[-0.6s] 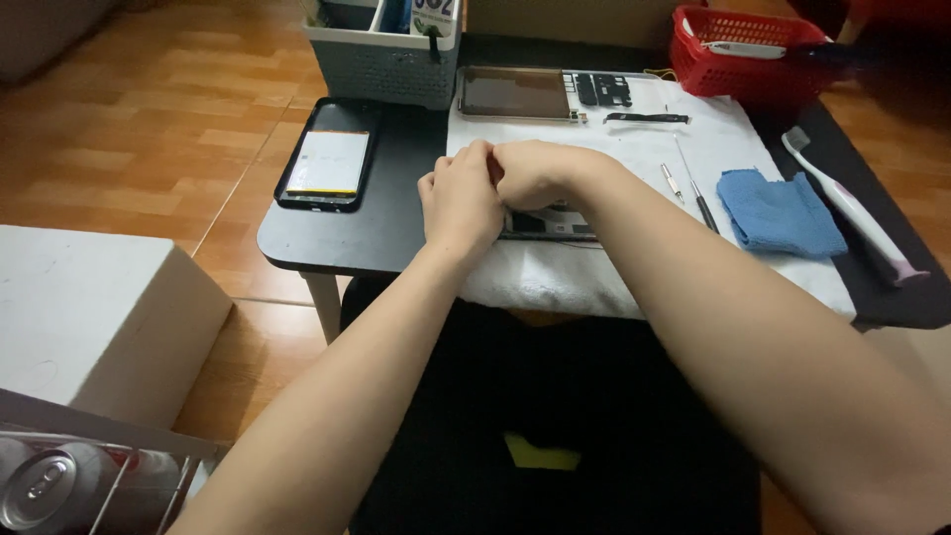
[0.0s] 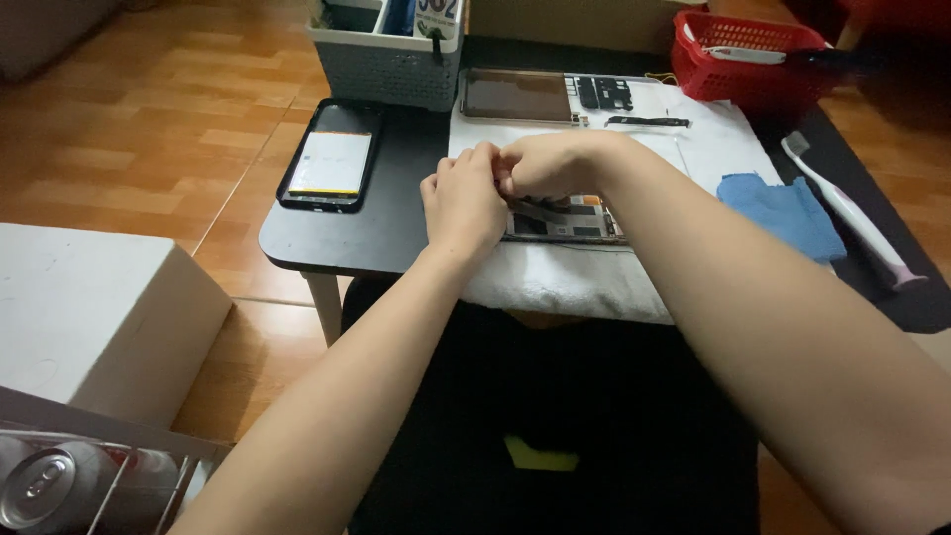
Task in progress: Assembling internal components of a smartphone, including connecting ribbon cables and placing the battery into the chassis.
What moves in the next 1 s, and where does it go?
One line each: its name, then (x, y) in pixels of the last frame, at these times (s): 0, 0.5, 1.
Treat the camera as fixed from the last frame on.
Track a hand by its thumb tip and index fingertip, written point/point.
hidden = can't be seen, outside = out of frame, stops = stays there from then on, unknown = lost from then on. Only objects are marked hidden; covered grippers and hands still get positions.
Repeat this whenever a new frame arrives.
left hand: (494, 196)/(502, 173) (482, 196)/(500, 176) (472, 197)/(493, 166)
right hand: (518, 187)/(503, 198) (494, 185)/(510, 188) (502, 193)/(503, 196)

